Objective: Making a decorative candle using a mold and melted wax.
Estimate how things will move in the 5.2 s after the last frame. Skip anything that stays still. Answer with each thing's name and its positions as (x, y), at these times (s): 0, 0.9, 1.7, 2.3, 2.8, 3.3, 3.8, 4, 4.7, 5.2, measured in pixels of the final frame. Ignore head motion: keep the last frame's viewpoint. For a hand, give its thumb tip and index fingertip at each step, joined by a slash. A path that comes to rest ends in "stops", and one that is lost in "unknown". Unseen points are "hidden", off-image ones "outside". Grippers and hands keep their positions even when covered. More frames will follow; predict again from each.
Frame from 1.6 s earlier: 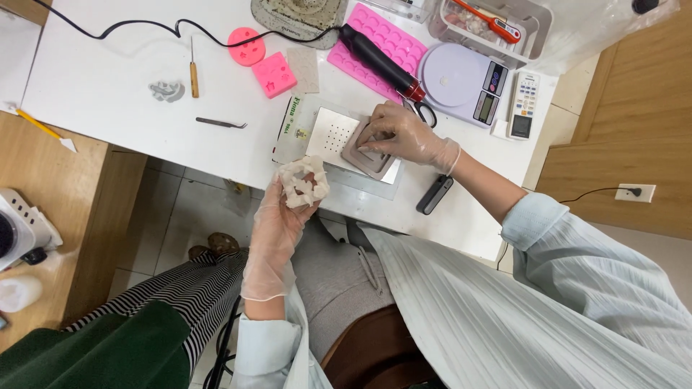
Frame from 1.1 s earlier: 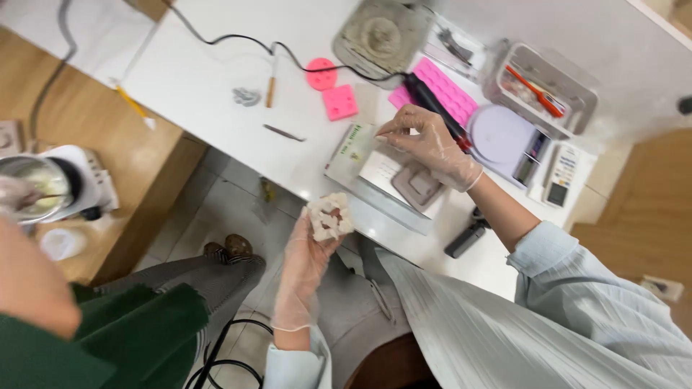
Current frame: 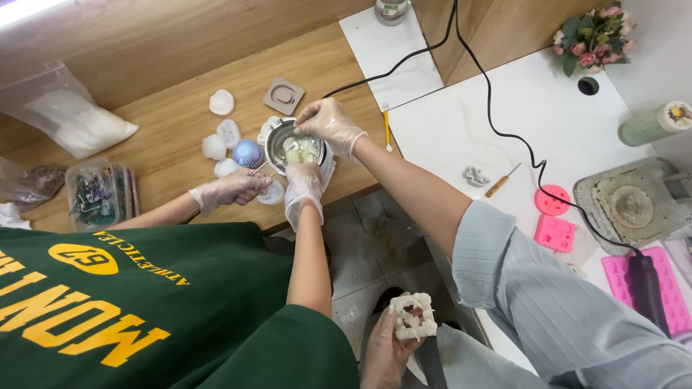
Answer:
white square openwork wax piece: hidden (415, 328) (443, 340) (516, 316) (509, 311) (510, 312) (508, 312) (502, 309) (490, 306) (448, 321)
right hand: (297, 132)/(298, 125) (638, 269)/(619, 251) (532, 383)/(547, 373) (521, 365)/(531, 359) (518, 365)/(523, 358) (514, 359)/(521, 354) (526, 361)/(536, 355) (523, 359)/(535, 354) (530, 352)/(536, 348) (579, 362)/(586, 358)

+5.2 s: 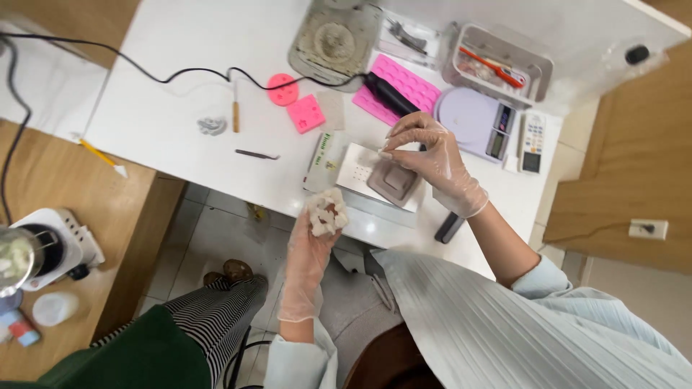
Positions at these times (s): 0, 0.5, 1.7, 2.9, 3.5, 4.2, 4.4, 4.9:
white square openwork wax piece: (327, 212) (287, 270) (301, 268) (427, 194) (518, 227) (574, 244) (623, 265) outside
left hand: (301, 211)/(319, 200) (264, 283)/(281, 263) (142, 221)/(143, 220) (384, 198)/(413, 176) (484, 211)/(505, 204) (560, 217)/(572, 227) (609, 240)/(618, 246) outside
right hand: (386, 160)/(386, 153) (110, 182)/(117, 177) outside (486, 221)/(469, 202) (551, 251)/(554, 223) (609, 311)/(610, 291) (644, 335)/(645, 317) outside

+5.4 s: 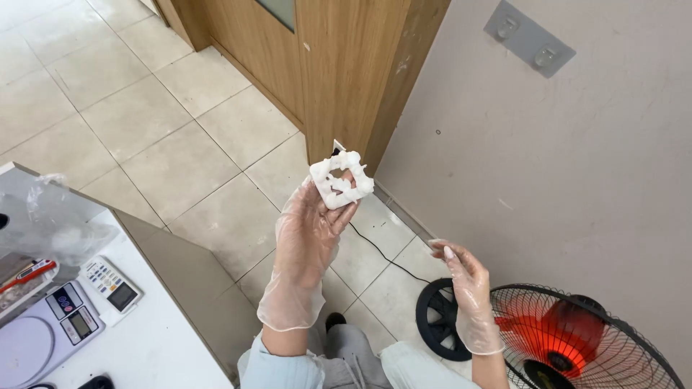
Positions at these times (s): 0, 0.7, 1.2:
white square openwork wax piece: (342, 179) (305, 141) (227, 96)
left hand: (304, 182)/(331, 168) (281, 150)/(301, 138) (201, 101)/(225, 91)
right hand: (445, 251)/(436, 245) (421, 225)/(413, 224) (261, 62)/(256, 59)

